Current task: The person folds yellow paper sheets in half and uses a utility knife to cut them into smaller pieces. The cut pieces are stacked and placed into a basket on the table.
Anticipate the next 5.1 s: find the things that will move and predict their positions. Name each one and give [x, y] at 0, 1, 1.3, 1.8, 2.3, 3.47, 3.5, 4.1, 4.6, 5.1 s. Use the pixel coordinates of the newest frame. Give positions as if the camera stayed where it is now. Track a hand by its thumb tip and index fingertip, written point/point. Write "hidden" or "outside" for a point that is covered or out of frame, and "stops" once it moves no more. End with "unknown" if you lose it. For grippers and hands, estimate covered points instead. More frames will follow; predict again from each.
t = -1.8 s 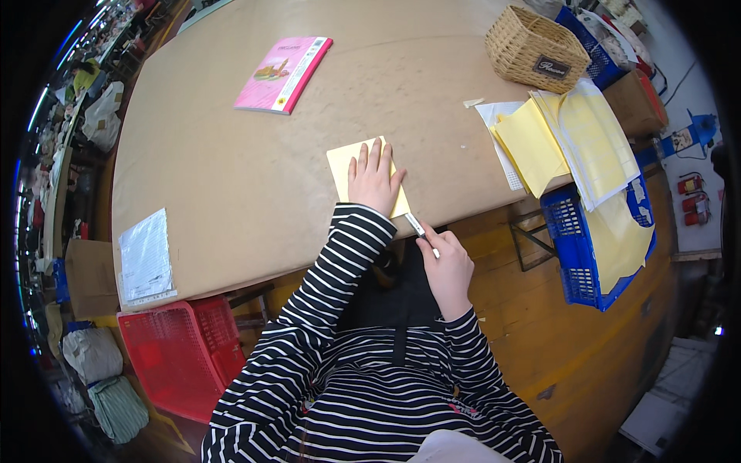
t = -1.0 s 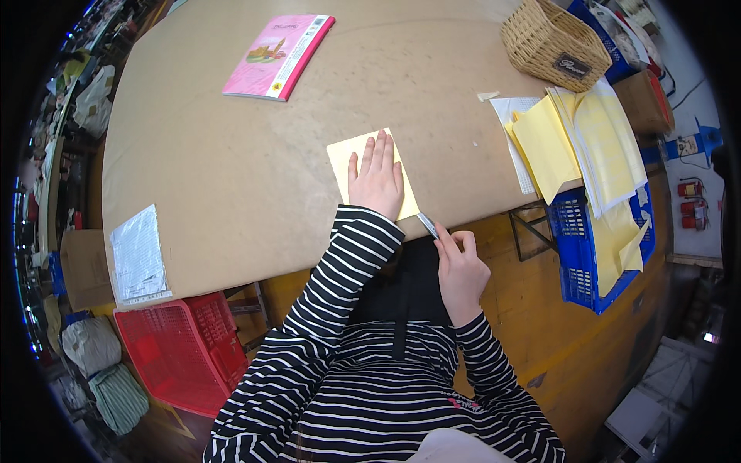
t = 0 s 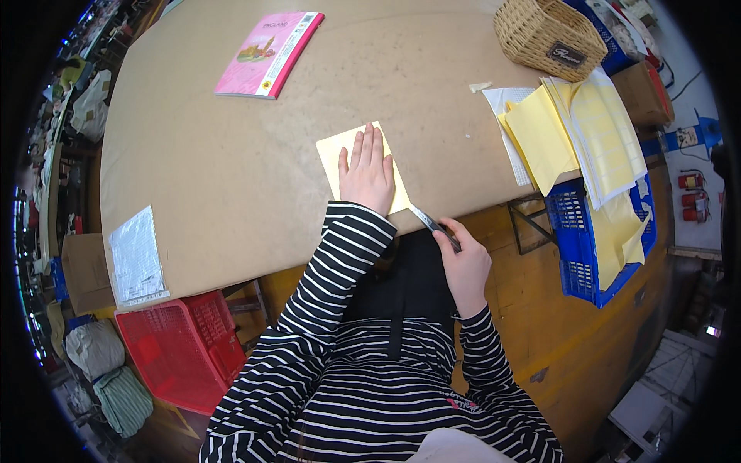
utility knife: [431, 225] [411, 172] [405, 115] [434, 132] stops
bundle of yellow paper sheets: [362, 169] [362, 171] [363, 172] [362, 164] [364, 177] [363, 187] [361, 187] [378, 175] [365, 149] [286, 136]
left hand: [385, 157]/[372, 129] [380, 158]/[366, 133] [380, 157]/[365, 132] [374, 149]/[361, 162] [361, 186]/[360, 186] [345, 207]/[340, 180] [338, 206]/[330, 176] [357, 183]/[343, 154] [345, 169]/[343, 146] [259, 154]/[237, 136]
right hand: [440, 235]/[447, 222] [423, 184]/[421, 173] [414, 134]/[416, 125] [393, 193]/[406, 182] [379, 227]/[390, 199] [403, 204]/[404, 171] [406, 203]/[407, 169] [412, 202]/[419, 180] [444, 180]/[467, 154] [537, 153]/[537, 146]

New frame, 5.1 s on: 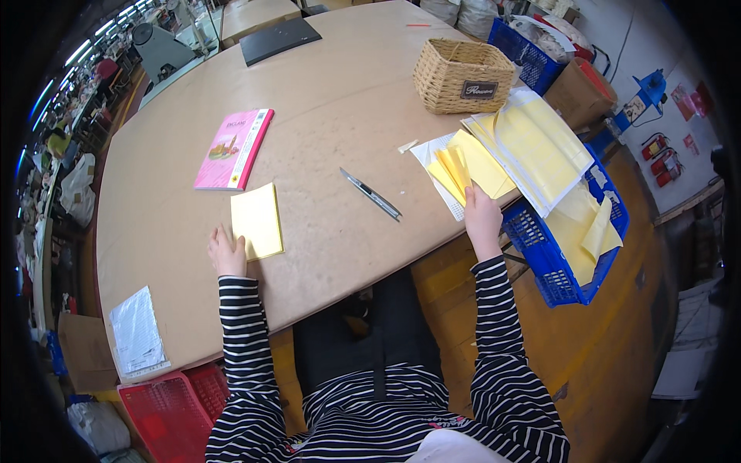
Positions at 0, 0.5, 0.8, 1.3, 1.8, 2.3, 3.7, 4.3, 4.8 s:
utility knife: [372, 196] [372, 196] [372, 196] [372, 196] [372, 196] [372, 196] [402, 200] [344, 234] [344, 207]
bundle of yellow paper sheets: [479, 166] [353, 234] [330, 230] [310, 233] [340, 238] [344, 244] [321, 235] [334, 231] [335, 235]
left hand: [237, 239]/[217, 225] [316, 253]/[315, 240] [285, 257]/[279, 243] [305, 257]/[294, 242] [317, 254]/[321, 240] [328, 256]/[325, 240] [302, 243]/[298, 228] [315, 233]/[309, 234] [317, 238]/[312, 239]
right hand: [469, 188]/[470, 181] [349, 283]/[345, 252] [379, 228]/[383, 202] [330, 271]/[329, 249] [345, 255]/[351, 229] [344, 262]/[356, 238] [403, 200]/[391, 207] [360, 239]/[356, 227] [364, 215]/[353, 205]

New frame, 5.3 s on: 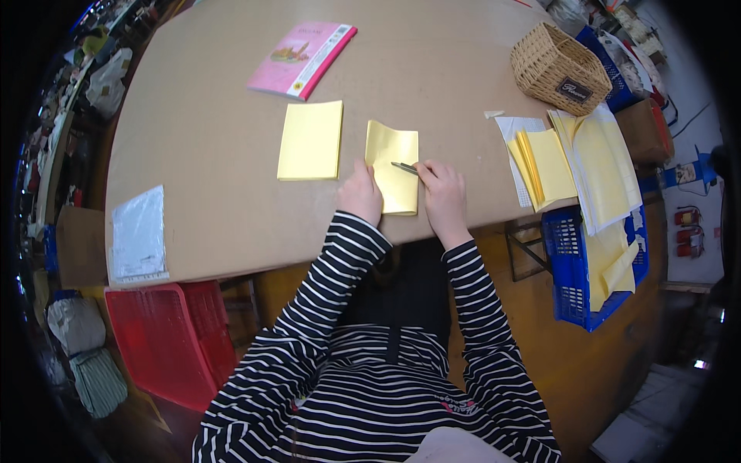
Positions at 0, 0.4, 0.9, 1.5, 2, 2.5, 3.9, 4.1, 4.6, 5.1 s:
utility knife: [409, 169] [406, 199] [459, 220] [427, 236] [443, 243] [433, 232] [443, 124] [457, 148] stops
bundle of yellow paper sheets: [393, 169] [394, 169] [372, 165] [375, 165] [383, 173] [384, 173] [386, 174] [389, 170] [395, 169] [389, 171]
left hand: [372, 169]/[364, 166] [371, 170]/[364, 168] [350, 164]/[351, 156] [351, 163]/[347, 153] [368, 173]/[358, 162] [410, 160]/[404, 136] [424, 173]/[395, 133] [415, 164]/[393, 144] [398, 156]/[396, 167] [374, 167]/[369, 167]
right hand: [428, 182]/[418, 168] [426, 214]/[418, 200] [452, 238]/[454, 215] [427, 250]/[428, 240] [431, 246]/[438, 224] [435, 253]/[437, 234] [447, 150]/[451, 132] [428, 187]/[433, 169] [411, 192]/[408, 183] [416, 197]/[411, 188]

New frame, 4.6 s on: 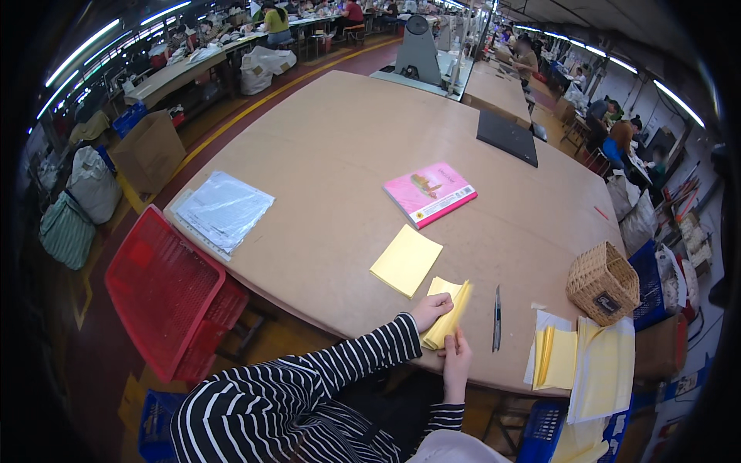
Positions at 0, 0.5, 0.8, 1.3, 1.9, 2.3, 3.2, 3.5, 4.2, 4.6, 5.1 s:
bundle of yellow paper sheets: [447, 313] [443, 312] [437, 309] [438, 303] [445, 326] [411, 253] [404, 257] stops
bundle of yellow paper sheets: [557, 358] [557, 358] [557, 358] [557, 358] [557, 358] [557, 358] [558, 356] [555, 355] [508, 348] [448, 334] [448, 334]
left hand: [454, 304]/[447, 311] [434, 302]/[430, 301] [419, 303]/[424, 292] [422, 314]/[426, 290] [427, 314]/[432, 297] [387, 245]/[386, 232] [374, 302]/[379, 289] [385, 311]/[392, 303] [437, 347]/[442, 335] [410, 327]/[417, 310] [410, 330]/[418, 312]
right hand: [449, 334]/[449, 326] [449, 339]/[449, 332] [444, 335]/[445, 328] [451, 332]/[447, 326] [444, 342]/[457, 335] [431, 340]/[459, 325] [536, 361]/[550, 359] [541, 361]/[545, 359] [468, 367]/[474, 358] [544, 354]/[549, 353] [533, 361]/[534, 366]

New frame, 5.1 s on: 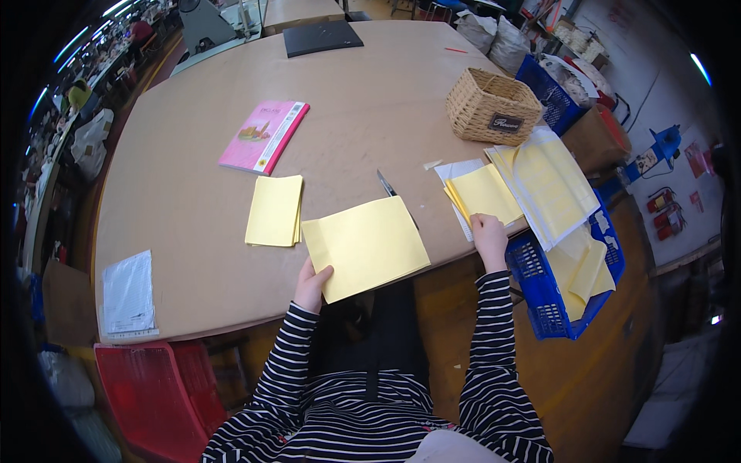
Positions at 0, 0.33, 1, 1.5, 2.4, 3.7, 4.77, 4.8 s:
bundle of yellow paper sheets: [366, 248] [368, 246] [382, 248] [345, 243] [360, 235] [366, 256] [349, 246] [349, 242]
left hand: [331, 268]/[327, 246] [332, 261]/[331, 247] [326, 261]/[329, 253] [301, 247]/[299, 242] [352, 257]/[346, 246] [347, 254]/[347, 239] [330, 244]/[324, 246] [330, 241]/[325, 243]
right hand: [470, 217]/[475, 220] [443, 223]/[446, 223] [411, 239]/[423, 199] [398, 252]/[408, 234] [371, 262]/[380, 256] [363, 267]/[367, 249] [358, 226]/[364, 206] [357, 222]/[363, 202]

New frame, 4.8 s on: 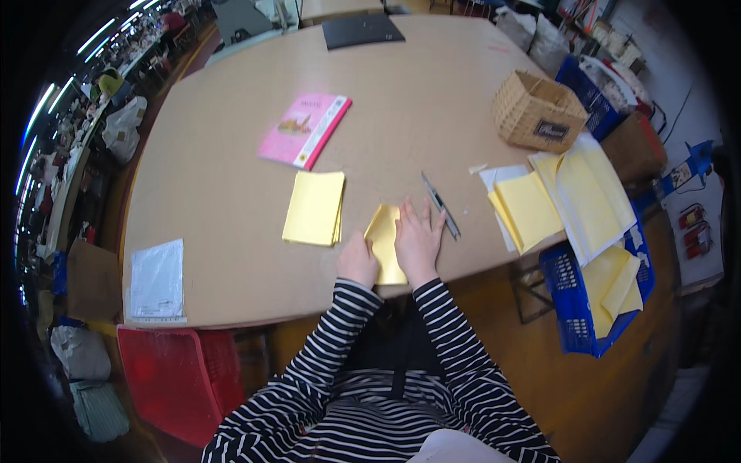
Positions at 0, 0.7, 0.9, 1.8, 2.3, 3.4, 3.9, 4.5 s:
utility knife: [441, 206] [478, 213] [477, 225] [412, 192] [406, 264] [420, 291] [434, 297] [431, 279]
bundle of yellow paper sheets: [389, 243] [392, 243] [392, 241] [393, 229] [398, 232] [373, 226] [385, 234] [383, 237]
left hand: [369, 241]/[364, 242] [373, 239]/[367, 241] [373, 236]/[366, 236] [375, 227]/[369, 233] [378, 228]/[373, 230] [355, 225]/[359, 219] [371, 238]/[355, 221] [404, 223]/[391, 200]
right hand: [398, 223]/[405, 203] [486, 204]/[477, 205] [481, 209]/[474, 205] [424, 200]/[421, 191] [429, 264]/[424, 253] [430, 297]/[426, 289] [435, 302]/[441, 285] [445, 296]/[444, 283]

